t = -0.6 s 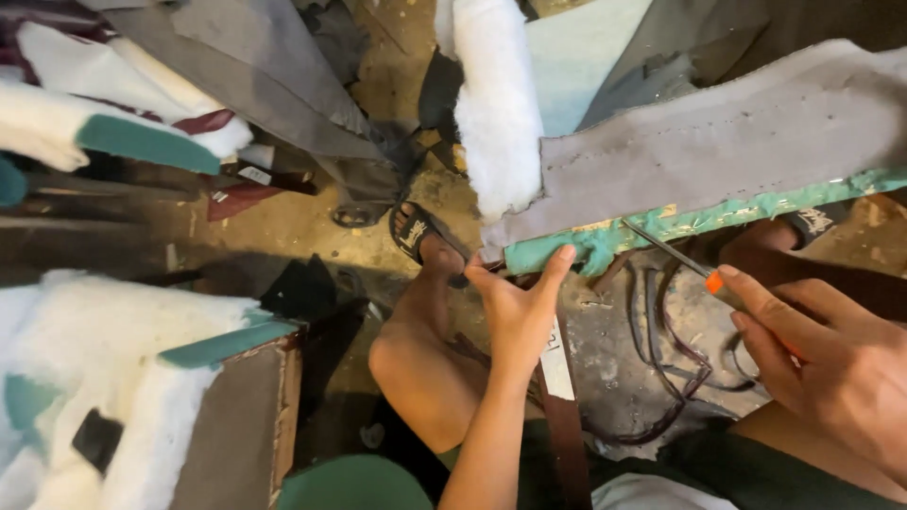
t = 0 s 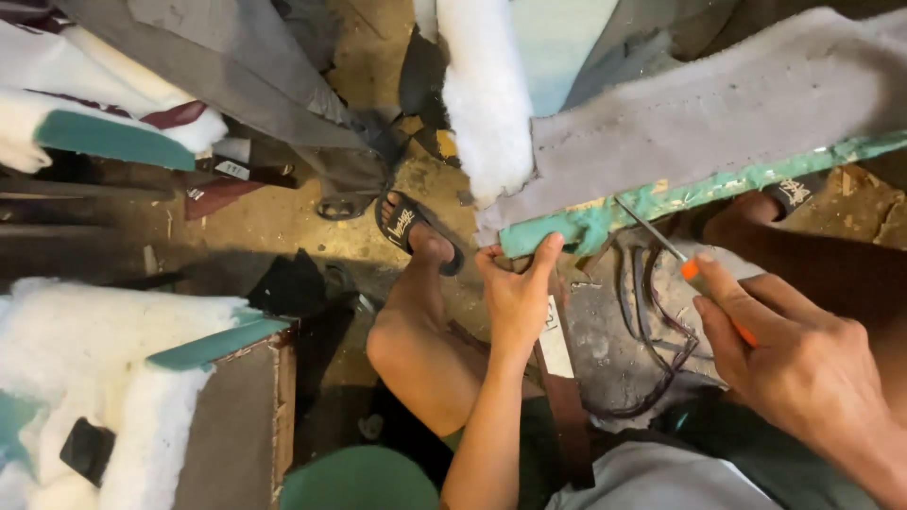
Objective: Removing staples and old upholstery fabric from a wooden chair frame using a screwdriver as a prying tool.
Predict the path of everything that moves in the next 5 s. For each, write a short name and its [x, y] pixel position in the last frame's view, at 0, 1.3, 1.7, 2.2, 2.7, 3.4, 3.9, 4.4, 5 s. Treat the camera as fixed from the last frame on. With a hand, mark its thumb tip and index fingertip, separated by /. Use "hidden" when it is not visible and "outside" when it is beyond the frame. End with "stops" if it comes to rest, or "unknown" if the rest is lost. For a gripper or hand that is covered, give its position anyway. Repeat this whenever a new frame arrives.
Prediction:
orange and gray handled screwdriver: [690, 269] [658, 285] [651, 281] [629, 268] [745, 347] [712, 267] [680, 285] [646, 272] [795, 283]
left hand: [555, 245]/[515, 255] [548, 252]/[522, 260] [553, 251]/[519, 265] [559, 248]/[522, 259] [664, 321]/[673, 312] [577, 281]/[511, 257] [564, 297]/[542, 278] [567, 295]/[536, 270] [668, 334]/[644, 283]
right hand: [711, 309]/[706, 268] [664, 309]/[670, 280] [657, 317]/[665, 283] [652, 271]/[628, 301] [773, 364]/[751, 333] [732, 316]/[722, 280] [682, 302]/[690, 274] [664, 273]/[627, 282] [817, 308]/[807, 270]

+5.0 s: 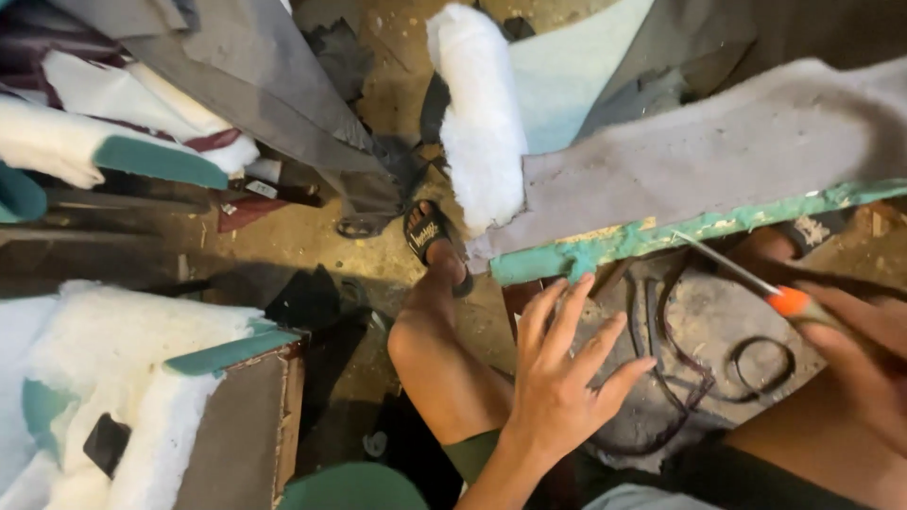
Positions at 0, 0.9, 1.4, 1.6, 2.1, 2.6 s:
orange and gray handled screwdriver: [788, 302] [710, 291] [656, 255] [679, 281] [700, 288] [693, 297]
left hand: [644, 352]/[613, 302] [543, 311]/[494, 275] [555, 313]/[502, 270] [550, 312]/[515, 275] [553, 314]/[511, 274] [555, 308]/[502, 266]
right hand: [810, 328]/[802, 289] [738, 305]/[723, 304] [673, 269]/[644, 277] [691, 297]/[684, 305] [706, 316]/[717, 281] [699, 317]/[709, 283]

